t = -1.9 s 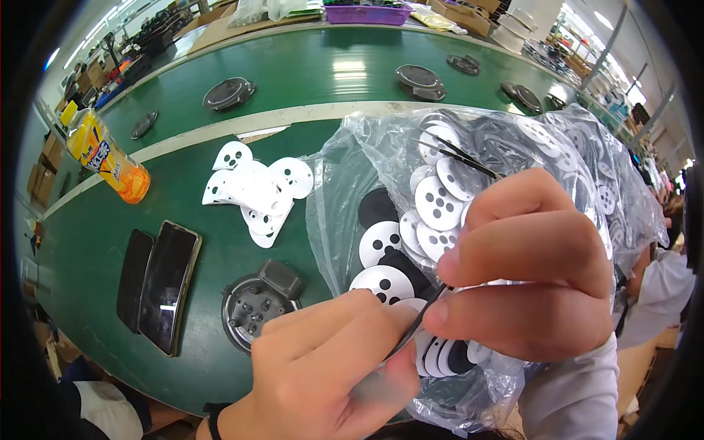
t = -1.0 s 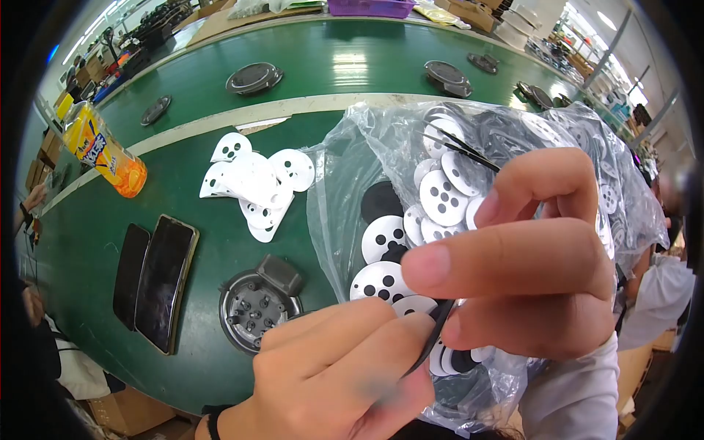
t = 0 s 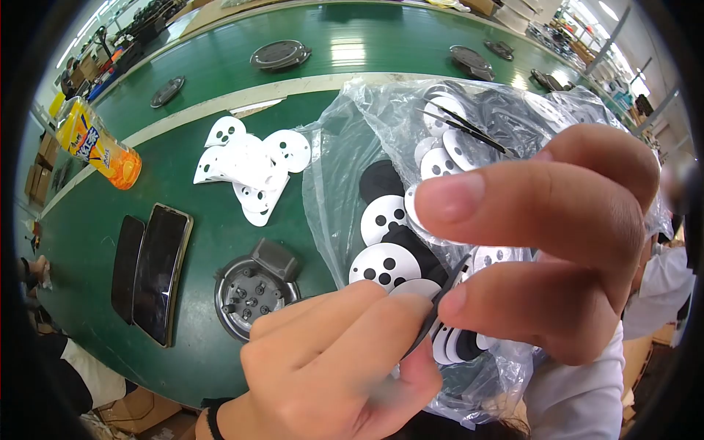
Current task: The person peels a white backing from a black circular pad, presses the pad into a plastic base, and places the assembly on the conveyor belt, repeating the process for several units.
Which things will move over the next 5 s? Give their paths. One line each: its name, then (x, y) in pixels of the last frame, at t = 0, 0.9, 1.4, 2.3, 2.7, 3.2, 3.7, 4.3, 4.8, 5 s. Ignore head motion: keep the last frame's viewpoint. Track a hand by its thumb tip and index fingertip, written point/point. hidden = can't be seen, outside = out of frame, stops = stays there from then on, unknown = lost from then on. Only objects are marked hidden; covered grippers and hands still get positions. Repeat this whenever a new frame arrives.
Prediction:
black circular pad: (435, 308) (421, 313) (414, 315) (399, 317) (405, 318) (411, 318) (406, 331) (400, 322) (421, 356) (402, 306)
white paper backing with holes: hidden hidden (412, 315) (399, 311) (405, 311) (407, 314) (400, 335) (405, 302) (447, 318) (453, 278)
left hand: (401, 335)/(422, 299) (421, 354)/(431, 330) (374, 349)/(378, 302) (399, 335)/(393, 316) (404, 332)/(405, 313) (401, 338)/(406, 290) (411, 347)/(416, 323) (412, 318)/(413, 291) (432, 305)/(437, 333) (373, 266)/(372, 313)
right hand: (439, 322)/(464, 304) (465, 294)/(458, 282) (445, 300)/(436, 303) (444, 272)/(452, 258) (456, 275)/(466, 270) (459, 272)/(474, 285) (433, 278)/(422, 258) (456, 274)/(425, 264) (478, 323)/(463, 342) (505, 299)/(502, 319)

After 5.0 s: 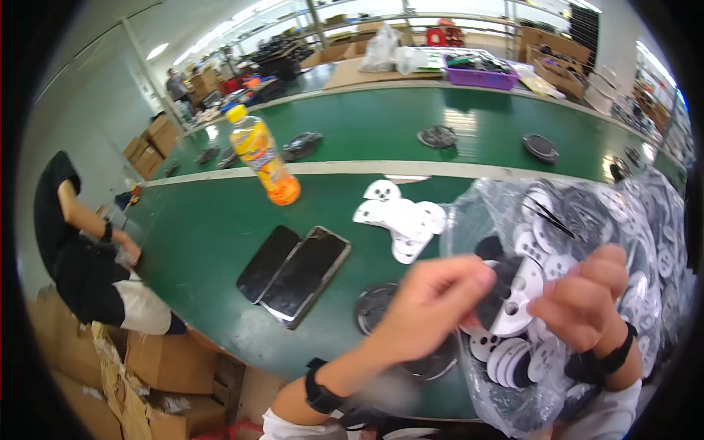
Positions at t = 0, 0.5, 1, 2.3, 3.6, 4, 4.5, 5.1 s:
black circular pad: (497, 293) (354, 182) (469, 237) (553, 251) (537, 276) (536, 299) (530, 301) (529, 293)
white paper backing with holes: (520, 297) (430, 224) (401, 227) stops
smoky round plastic base: (427, 352) (427, 352) (427, 352) (470, 287) (490, 261) (514, 274) (516, 279) (512, 272)
left hand: (491, 270)/(483, 297) (305, 186)/(331, 188) (416, 220)/(447, 245) (441, 273)/(447, 241) (463, 261)/(473, 214) (500, 329)/(473, 238) (487, 325)/(481, 269) (478, 300)/(483, 270)
right hand: (542, 303)/(537, 301) (444, 218)/(445, 214) (528, 255)/(496, 223) (578, 242)/(551, 240) (566, 265)/(545, 267) (546, 334)/(558, 316) (532, 330)/(547, 314) (531, 315)/(549, 301)

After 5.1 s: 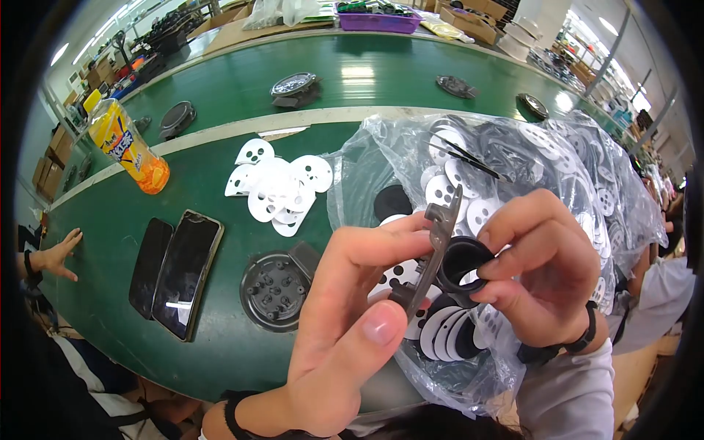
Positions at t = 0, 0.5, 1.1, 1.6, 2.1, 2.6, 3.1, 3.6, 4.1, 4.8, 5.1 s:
black circular pad: (463, 267) (516, 260) (563, 235) (575, 228) (568, 233) (546, 244) (564, 257) (530, 250) (366, 39) (376, 35) (376, 35)
smoky round plastic base: (433, 253) (545, 251) (497, 245) (470, 248) (498, 244) (500, 247) (564, 250) (528, 249) (367, 39) (377, 36) (377, 36)
left hand: (375, 311)/(382, 244) (403, 305)/(407, 256) (378, 306)/(391, 230) (351, 307)/(362, 223) (414, 342)/(404, 212) (427, 315)/(376, 250) (441, 290)/(397, 203) (409, 278)/(395, 191) (242, 176)/(256, 147) (306, 267)/(295, 229) (369, 247)/(364, 230)
right hand: (473, 300)/(496, 275) (474, 298)/(505, 273) (450, 329)/(488, 252) (448, 325)/(481, 242) (439, 309)/(474, 243) (449, 294)/(481, 239) (488, 250)/(460, 222) (478, 219)/(464, 236) (395, 36)/(392, 52) (414, 290)/(392, 260) (421, 273)/(403, 245)

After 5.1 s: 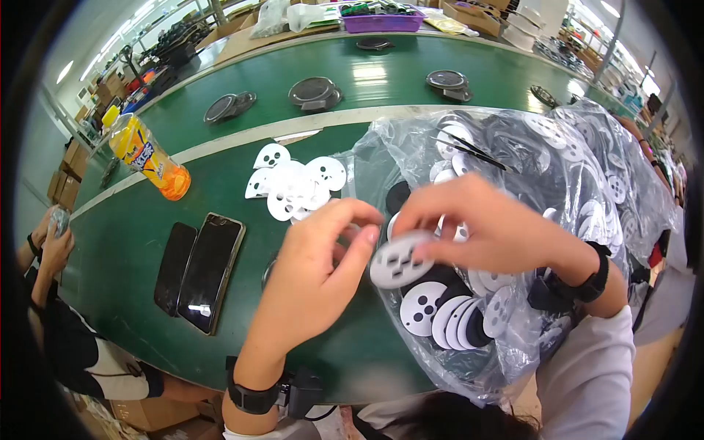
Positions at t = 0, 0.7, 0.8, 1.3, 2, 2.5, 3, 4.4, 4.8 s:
black circular pad: (403, 261) (422, 280) (422, 281) (425, 281) (413, 290) (411, 287) (427, 264) (228, 171) (327, 200)
white paper backing with holes: (403, 260) (425, 281) (423, 282) (425, 282) (415, 290) (411, 290) (432, 263) (319, 181) (320, 181)
left hand: (377, 238)/(373, 223) (428, 293)/(434, 274) (424, 295)/(434, 272) (419, 297)/(424, 272) (425, 301)/(430, 276) (423, 297)/(424, 277) (423, 296)/(419, 274) (175, 177)/(202, 176) (254, 173)/(300, 195)
right hand: (425, 261)/(408, 236) (458, 270)/(453, 251) (455, 276)/(445, 258) (448, 274)/(448, 260) (444, 268)/(434, 255) (442, 269)/(432, 250) (436, 278)/(436, 258) (341, 156)/(338, 149) (371, 170)/(333, 170)

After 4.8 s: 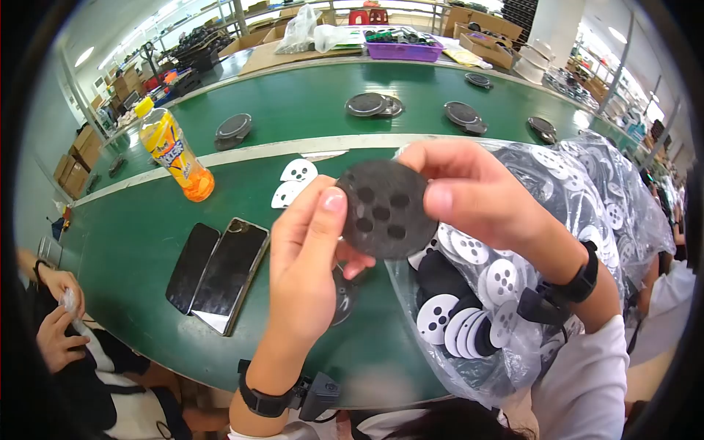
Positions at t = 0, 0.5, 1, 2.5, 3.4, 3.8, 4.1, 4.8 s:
black circular pad: (385, 209) (455, 251) (456, 223) (473, 240) (463, 237) (462, 234) (468, 240) (466, 238)
smoky round plastic base: (342, 297) (342, 297) (348, 295) (430, 222) (431, 237) (430, 241) (426, 243) (437, 239)
left hand: (323, 181)/(357, 204) (406, 237)/(377, 205) (338, 308)/(363, 264) (427, 281)/(397, 200) (442, 282)/(415, 211) (432, 288)/(411, 218) (441, 280)/(406, 216) (451, 282)/(424, 216)
right hand: (428, 188)/(390, 186) (498, 245)/(448, 255) (498, 225)/(438, 205) (488, 278)/(486, 253) (482, 247)/(479, 235) (486, 255)/(489, 240) (487, 231)/(479, 223) (481, 233)/(477, 217)

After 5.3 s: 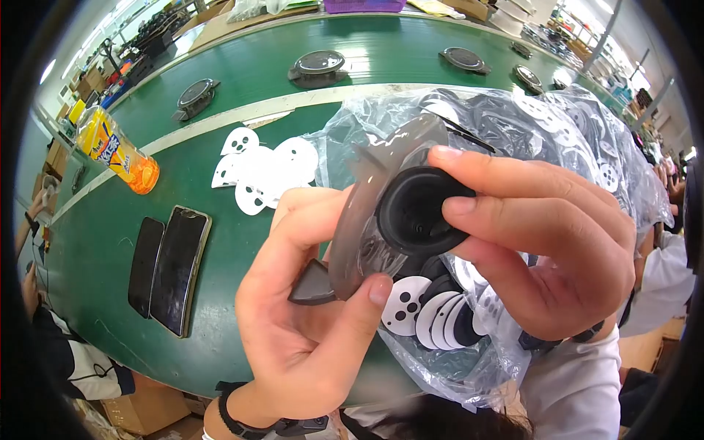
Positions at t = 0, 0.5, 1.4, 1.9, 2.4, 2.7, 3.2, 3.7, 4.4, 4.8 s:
black circular pad: (425, 211) (418, 222) (417, 224) (424, 223) (433, 217) (422, 214) (416, 218) (404, 220) (412, 257) (403, 230)
smoky round plastic base: (376, 209) (380, 204) (378, 204) (385, 209) (396, 209) (394, 209) (392, 217) (393, 207) (405, 239) (395, 224)
left hand: (383, 285)/(336, 189) (386, 292)/(331, 190) (380, 291)/(328, 186) (399, 303)/(335, 181) (383, 312)/(325, 178) (364, 291)/(328, 171) (381, 267)/(333, 166) (369, 265)/(307, 166) (389, 270)/(361, 248) (402, 254)/(383, 200)
right hand: (464, 230)/(472, 209) (443, 258)/(462, 225) (445, 260)/(478, 221) (451, 264)/(470, 211) (440, 286)/(445, 185) (466, 246)/(448, 180) (455, 245)/(438, 179) (444, 227)/(446, 115) (434, 261)/(448, 232) (446, 161)/(416, 185)

